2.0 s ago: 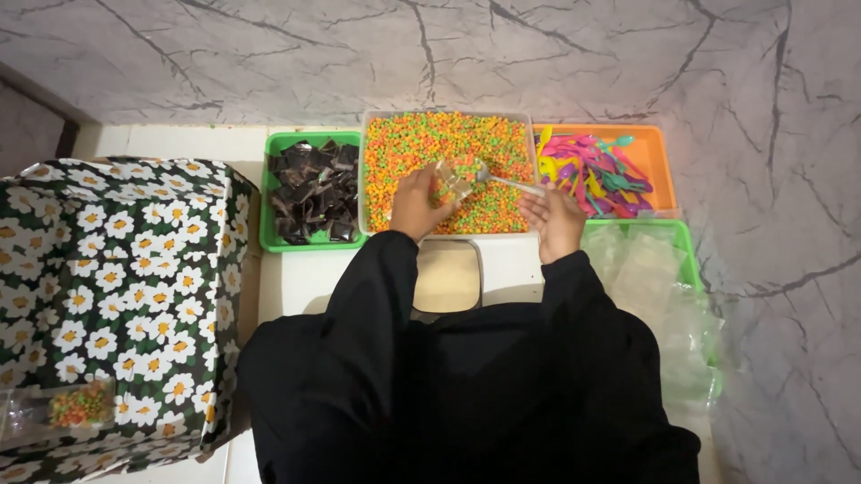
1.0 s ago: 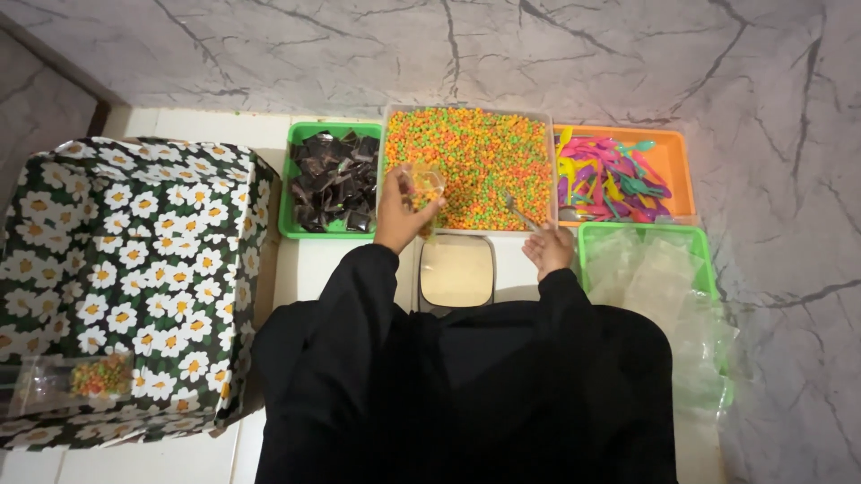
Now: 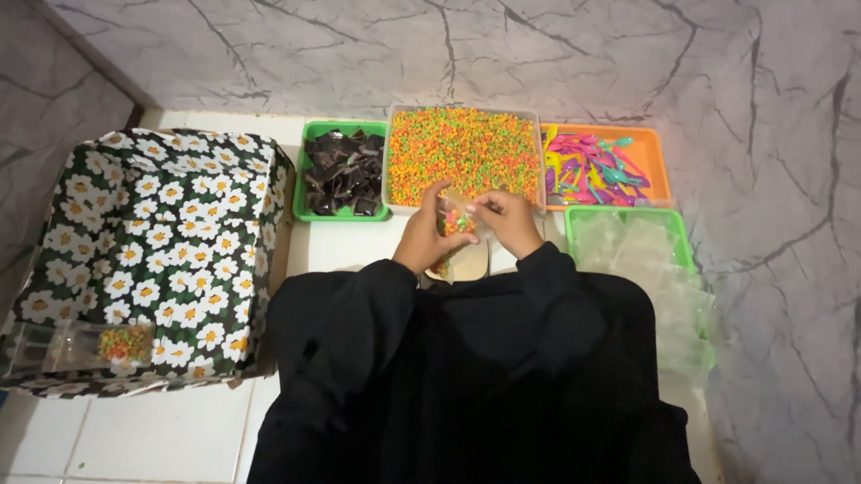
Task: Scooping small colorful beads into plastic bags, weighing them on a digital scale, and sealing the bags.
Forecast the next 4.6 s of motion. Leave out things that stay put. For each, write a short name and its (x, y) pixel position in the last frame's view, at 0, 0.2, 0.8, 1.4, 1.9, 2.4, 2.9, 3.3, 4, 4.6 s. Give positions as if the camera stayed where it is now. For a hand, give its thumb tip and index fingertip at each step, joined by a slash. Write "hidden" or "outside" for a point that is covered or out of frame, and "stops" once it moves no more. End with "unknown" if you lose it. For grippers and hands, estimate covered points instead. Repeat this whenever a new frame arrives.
small clear plastic bag of colorful beads: (455, 226) (463, 232) (470, 246) (453, 241) (453, 241) (453, 241) (453, 241) (463, 238) (453, 202) (422, 193)
left hand: (479, 242)/(447, 181) (421, 221)/(406, 202) (435, 319)/(429, 308) (438, 316)/(424, 306) (436, 322)/(412, 313) (428, 301)/(411, 293) (375, 259)/(362, 251) (387, 261)/(377, 247) (449, 235)/(427, 197) (429, 211)/(397, 193)
right hand: (472, 210)/(473, 205) (495, 209)/(497, 207) (501, 239)/(504, 243) (493, 256)/(508, 246) (462, 333)/(477, 316) (456, 299)/(476, 289) (483, 254)/(488, 255) (497, 238)/(492, 230) (499, 218)/(502, 204) (513, 240)/(511, 234)

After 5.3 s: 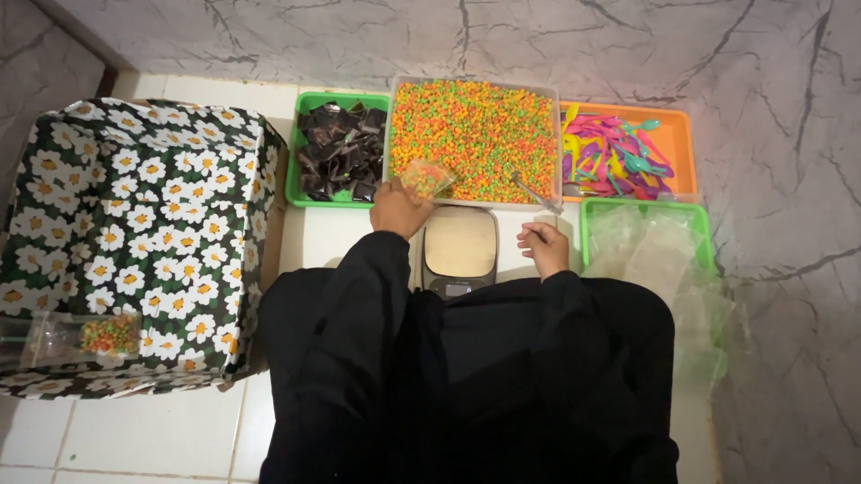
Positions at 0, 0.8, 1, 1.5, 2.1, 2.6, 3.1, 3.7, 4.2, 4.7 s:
small clear plastic bag of colorful beads: (424, 181) (417, 173) (423, 181) (455, 228) (478, 237) (457, 246) stops
left hand: (428, 204)/(398, 184) (424, 204)/(394, 178) (431, 214)/(397, 186) (455, 258)/(433, 218) (447, 309)/(436, 289) (443, 312)/(430, 314) (441, 313)/(426, 312) (439, 325)/(420, 315) (417, 289)/(411, 275) (352, 252)/(340, 244)
right hand: (526, 234)/(524, 227) (527, 225)/(523, 217) (513, 211)/(513, 200) (470, 229)/(473, 220) (510, 229)/(520, 214) (497, 255)/(509, 232) (498, 273)/(509, 256) (472, 321)/(484, 319) (475, 273)/(495, 264) (495, 253)/(498, 248)

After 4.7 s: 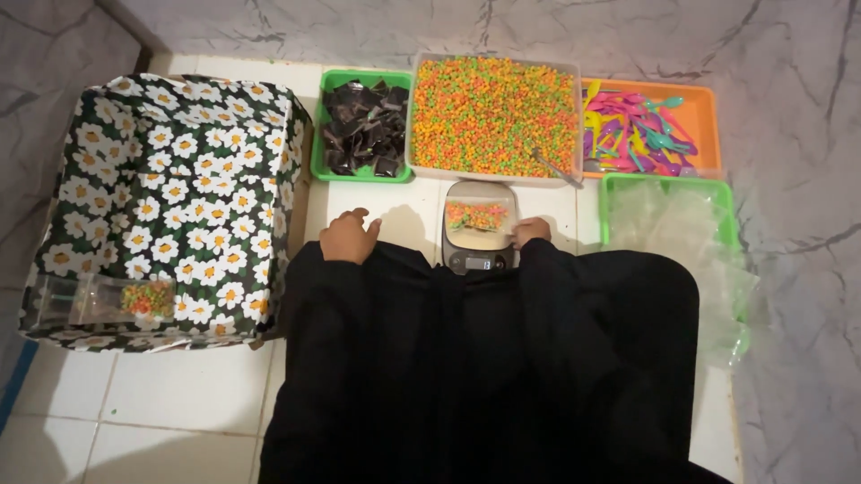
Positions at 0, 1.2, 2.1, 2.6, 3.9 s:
small clear plastic bag of colorful beads: (479, 216) (330, 187) (335, 190) (383, 188) (486, 245)
small dark brown sachet: hidden hidden (385, 173) (459, 204) (492, 266)
left hand: (376, 221)/(364, 215) (344, 199)/(298, 178) (355, 174)/(304, 162) (406, 201)/(370, 163) (513, 289)/(489, 226)
right hand: (515, 230)/(517, 225) (388, 172)/(387, 167) (382, 181)/(383, 170) (464, 197)/(469, 197) (503, 251)/(502, 243)

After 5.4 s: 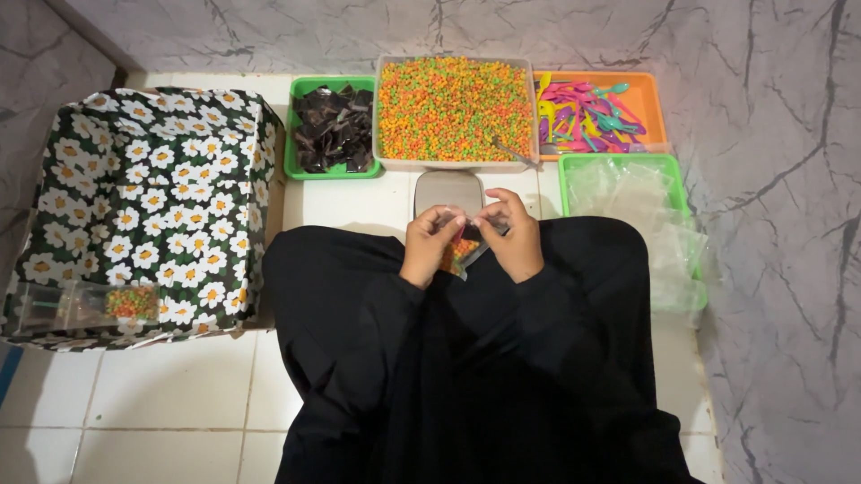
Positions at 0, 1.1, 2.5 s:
small clear plastic bag of colorful beads: (461, 250) (468, 247) (454, 209)
small dark brown sachet: (470, 234) (475, 233) (462, 192)
small pink plastic spoon: (456, 239) (462, 237) (447, 202)
left hand: (462, 221)/(461, 213) (470, 221)/(469, 216) (452, 181)/(450, 181)
right hand: (478, 223)/(488, 193) (484, 224)/(497, 196) (506, 194)/(518, 173)

